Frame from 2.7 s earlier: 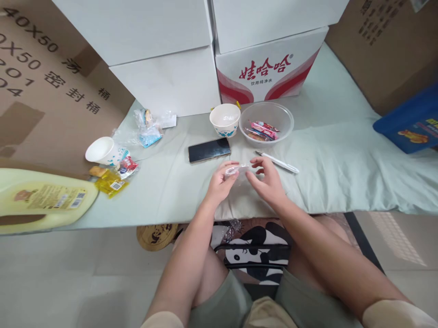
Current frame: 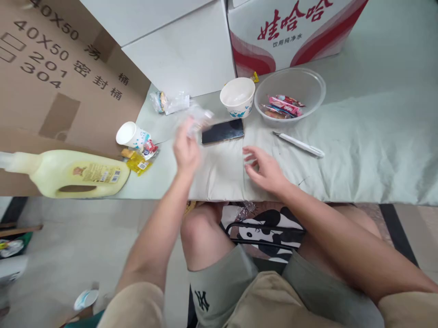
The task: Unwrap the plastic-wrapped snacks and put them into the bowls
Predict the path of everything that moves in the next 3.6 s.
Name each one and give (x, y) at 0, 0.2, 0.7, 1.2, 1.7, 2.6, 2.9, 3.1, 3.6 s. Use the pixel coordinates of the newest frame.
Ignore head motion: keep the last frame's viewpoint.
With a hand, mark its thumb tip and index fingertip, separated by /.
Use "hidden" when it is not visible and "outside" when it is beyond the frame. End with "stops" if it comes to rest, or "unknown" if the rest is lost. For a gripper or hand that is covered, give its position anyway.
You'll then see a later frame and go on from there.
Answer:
blue packaged cake snack: (195, 120) (251, 158) (250, 164) (243, 161) (250, 155) (230, 143) (226, 142) (214, 143) (243, 155)
white utility knife: (300, 145) (300, 145) (300, 145) (300, 145) (300, 145) (282, 144) (253, 154) (273, 146) (288, 144)
clear plastic wrap: (196, 118) (248, 153) (246, 158) (242, 158) (249, 156) (231, 145) (225, 143) (214, 144) (234, 148)
left hand: (191, 131)/(196, 122) (245, 167)/(253, 159) (232, 157)/(234, 147) (243, 172)/(234, 143) (233, 146)/(250, 152) (241, 152)/(234, 144) (234, 150)/(228, 143) (223, 148)/(211, 135) (231, 148)/(219, 138)
right hand: (247, 167)/(239, 151) (257, 168)/(248, 153) (252, 169)/(245, 165) (243, 171)/(250, 144) (258, 163)/(249, 160) (285, 153)/(279, 152) (260, 163)/(253, 163) (278, 154)/(273, 150) (258, 169)/(251, 149)

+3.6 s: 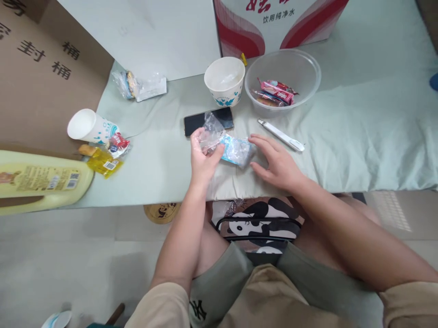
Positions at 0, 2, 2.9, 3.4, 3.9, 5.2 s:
blue packaged cake snack: (235, 149) (335, 76) (290, 74) stops
clear plastic wrap: (224, 141) (230, 163) (226, 168) (236, 168) (231, 175) (228, 192)
left hand: (221, 141)/(206, 130) (195, 135)/(197, 141) (195, 153)/(183, 144) (208, 176)/(219, 153) (202, 167)/(203, 167) (209, 160)/(212, 143)
right hand: (252, 164)/(244, 142) (314, 79)/(336, 54) (258, 183)/(247, 170) (271, 174)/(260, 156) (269, 164)/(269, 167) (237, 185)/(239, 179)

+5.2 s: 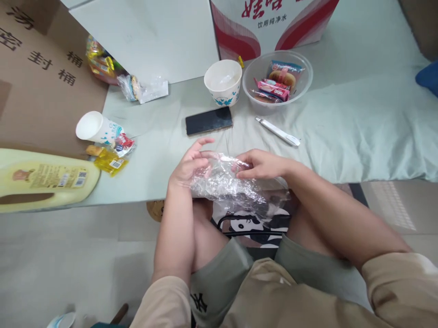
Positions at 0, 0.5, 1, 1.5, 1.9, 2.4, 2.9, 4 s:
clear plastic wrap: (228, 184) (227, 148) (233, 168) (239, 158) (235, 154) (235, 151) (236, 142) (242, 139)
left hand: (209, 154)/(212, 140) (224, 144)/(224, 142) (215, 147)/(220, 155) (225, 151)/(219, 140) (225, 149)/(217, 138) (216, 142)/(213, 141) (218, 149)/(208, 133) (219, 138)/(218, 132)
right hand: (236, 177)/(238, 172) (241, 144)/(240, 140) (256, 137)/(252, 147) (246, 147)/(247, 132) (248, 142)/(246, 145) (250, 142)/(250, 140) (254, 145)/(259, 130) (245, 133)/(256, 130)

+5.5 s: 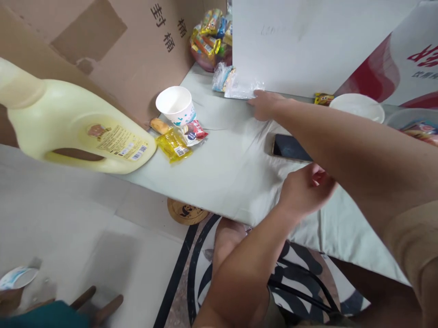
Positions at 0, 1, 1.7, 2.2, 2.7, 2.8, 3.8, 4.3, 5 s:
white snack packet: (243, 88) (406, 204) (397, 202) (364, 172) (381, 178) (364, 165) (364, 196) (356, 194) (359, 217)
white utility knife: outside outside outside (391, 187) (364, 187) (356, 186) (405, 181) (413, 187) (413, 187)
clear plastic wrap: (243, 86) (403, 194) (380, 198) (341, 168) (356, 173) (334, 158) (339, 191) (351, 213) (339, 216)
right hand: (258, 118)/(249, 106) (434, 209)/(419, 186) (384, 210)/(365, 189) (399, 197)/(396, 183) (392, 207)/(361, 201) (384, 205)/(358, 202) (427, 211)/outside (385, 236)/(366, 232) (355, 219)/(350, 196)

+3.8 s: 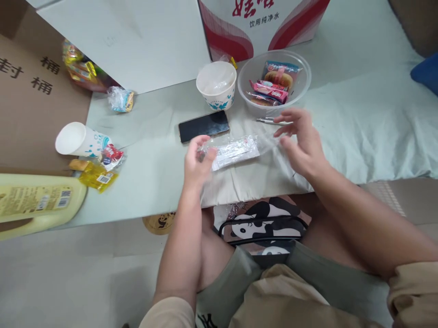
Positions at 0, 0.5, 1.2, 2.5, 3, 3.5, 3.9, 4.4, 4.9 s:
white snack packet: (234, 152) (232, 153) (246, 168) (268, 77) (277, 73) stops
white utility knife: (277, 121) (287, 122) stops
clear plastic wrap: (236, 153) (234, 170) (231, 175) (230, 170) (231, 178) (240, 187) (232, 188) stops
left hand: (208, 147)/(204, 141) (194, 160)/(197, 160) (207, 138)/(209, 150) (192, 139)/(192, 148) (181, 147)/(175, 143) (224, 165)/(220, 166) (210, 146)/(209, 152) (223, 154)/(223, 168) (236, 172)/(233, 159)
right hand: (278, 141)/(274, 119) (262, 175)/(259, 176) (246, 171)/(233, 155) (264, 93)/(257, 85) (266, 187)/(248, 168) (268, 192)/(246, 185) (264, 194)/(243, 194) (265, 195)/(244, 195) (262, 197)/(242, 199)

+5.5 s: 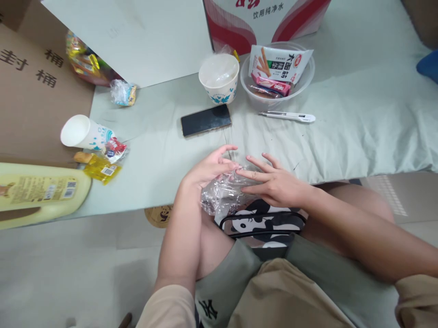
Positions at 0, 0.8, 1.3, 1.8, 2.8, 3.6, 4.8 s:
clear plastic wrap: (227, 189) (239, 171) (237, 168) (239, 167) (246, 161) (276, 225) (244, 161)
left hand: (241, 163)/(238, 148) (223, 159)/(218, 146) (209, 140)/(208, 144) (185, 138)/(184, 138) (200, 137)/(197, 141) (234, 157)/(231, 158) (219, 141)/(219, 132)
right hand: (259, 192)/(240, 193) (263, 176)/(249, 164) (270, 158)/(259, 146) (270, 162)/(264, 145) (284, 150)/(284, 133) (259, 161)/(245, 159) (256, 159)/(262, 158)

